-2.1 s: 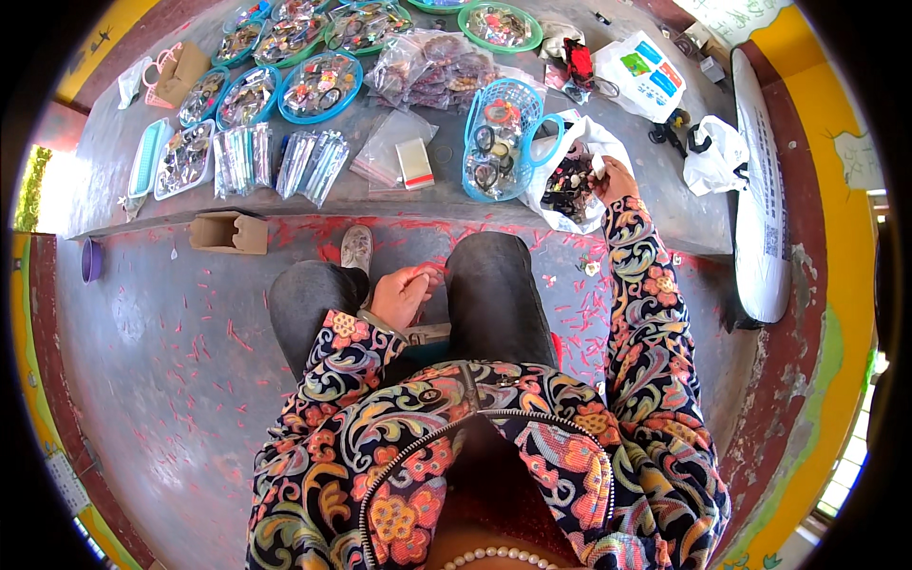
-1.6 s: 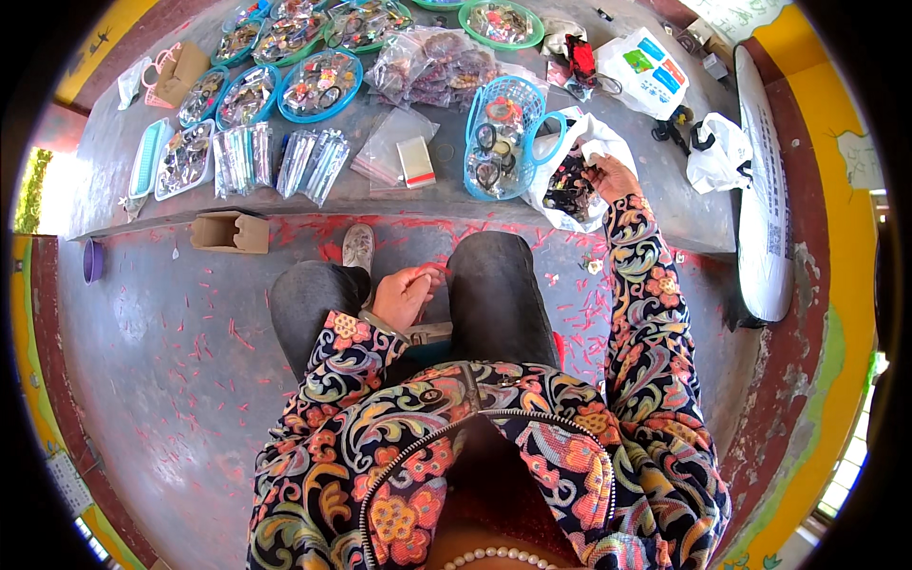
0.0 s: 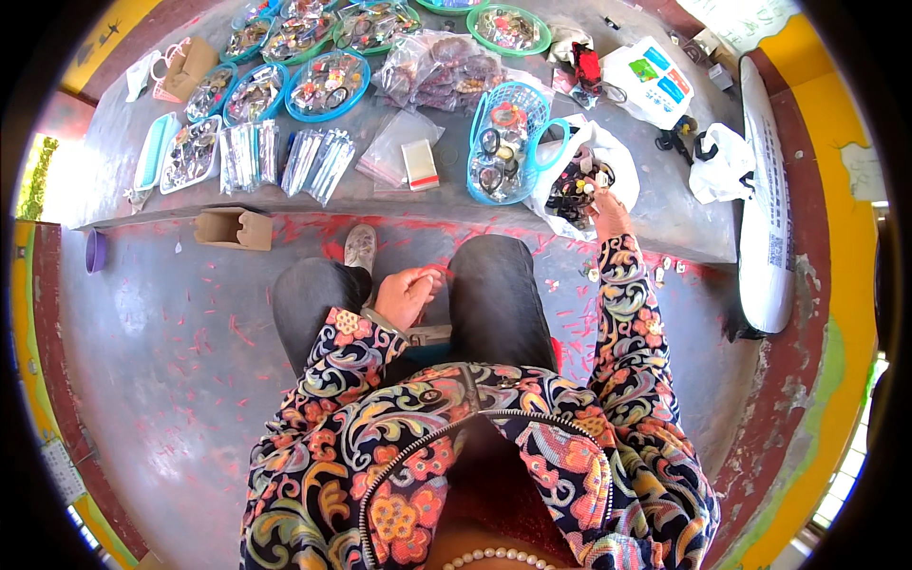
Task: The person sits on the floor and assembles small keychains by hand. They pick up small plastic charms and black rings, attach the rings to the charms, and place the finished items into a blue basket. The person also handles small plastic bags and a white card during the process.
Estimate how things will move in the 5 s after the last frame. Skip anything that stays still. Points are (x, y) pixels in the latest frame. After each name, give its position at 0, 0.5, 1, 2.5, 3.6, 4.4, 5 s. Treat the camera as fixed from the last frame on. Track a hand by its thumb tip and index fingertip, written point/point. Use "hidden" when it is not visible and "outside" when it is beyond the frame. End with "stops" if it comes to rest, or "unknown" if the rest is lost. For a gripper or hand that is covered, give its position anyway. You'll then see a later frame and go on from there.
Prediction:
black elastic ring with yellow and white charms: (597, 187) (551, 219) (443, 264) (442, 270) (449, 263) (448, 265) (442, 261)
left hand: (429, 277)/(439, 276) (420, 266)/(428, 263) (418, 256)/(420, 255) (438, 275)/(441, 271) (441, 271)/(449, 269) (438, 268)/(454, 265) (427, 254)/(444, 252)
right hand: (599, 190)/(592, 185) (580, 215)/(565, 211) (466, 254)/(458, 253) (457, 265)/(445, 262) (443, 270)/(449, 255) (450, 277)/(447, 267) (456, 276)/(447, 258)

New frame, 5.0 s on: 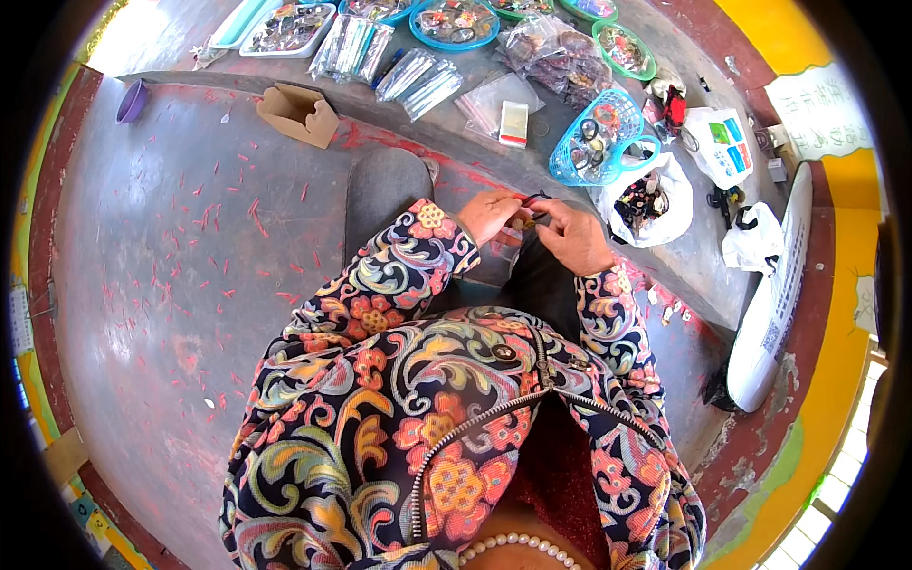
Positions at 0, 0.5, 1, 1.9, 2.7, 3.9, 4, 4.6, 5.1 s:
black elastic ring with yellow and white charms: (533, 209) (528, 222) (526, 217) (523, 210) (516, 202) (511, 179) (518, 181) (535, 203) (526, 202)
small clear plastic bag: (509, 234) (510, 233) (514, 219) (519, 202) (512, 198) (511, 179) (518, 181) (531, 209) (523, 205)
left hand: (517, 199)/(529, 206) (520, 204)/(533, 209) (518, 191)/(525, 191) (519, 196)/(527, 195) (522, 216)/(532, 205) (520, 189)/(533, 183) (527, 194)/(539, 190) (528, 203)/(539, 194) (513, 187)/(530, 188)
right hand: (543, 229)/(539, 209) (533, 240)/(524, 229) (536, 222)/(529, 230) (549, 212)/(537, 222) (553, 209)/(529, 210) (551, 191)/(540, 178) (552, 189)/(539, 178) (546, 204)/(537, 205) (555, 209)/(561, 191)

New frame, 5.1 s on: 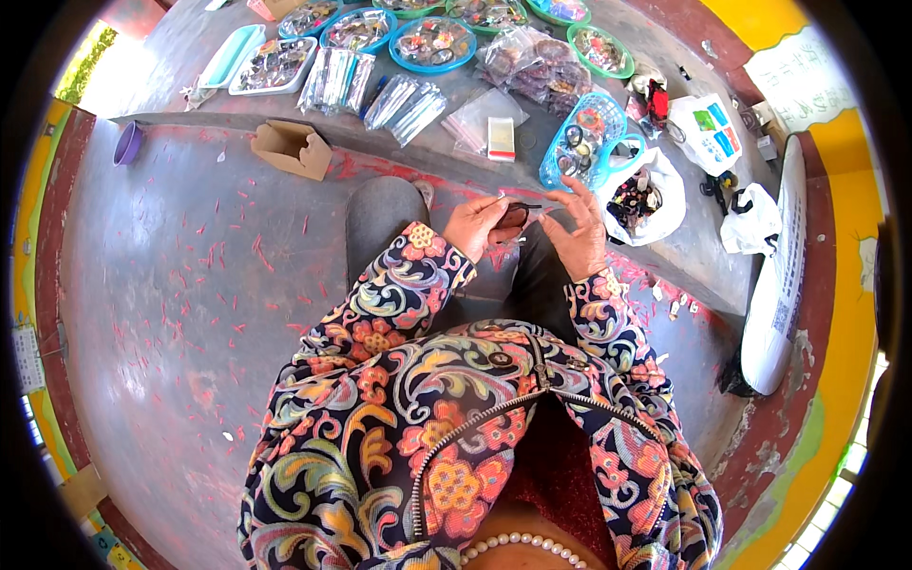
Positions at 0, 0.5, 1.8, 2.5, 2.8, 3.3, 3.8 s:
black elastic ring with yellow and white charms: (514, 215) (515, 226) (515, 236) (512, 231) stops
left hand: (500, 202)/(517, 202) (510, 209)/(526, 210) (513, 217)/(527, 224) (504, 205)/(520, 210) stops
right hand: (543, 219)/(546, 201) (536, 232)/(534, 218) (533, 241)/(532, 232) (534, 217)/(530, 213) (534, 216)/(531, 217) (541, 214)/(534, 216) (534, 211)/(536, 204)

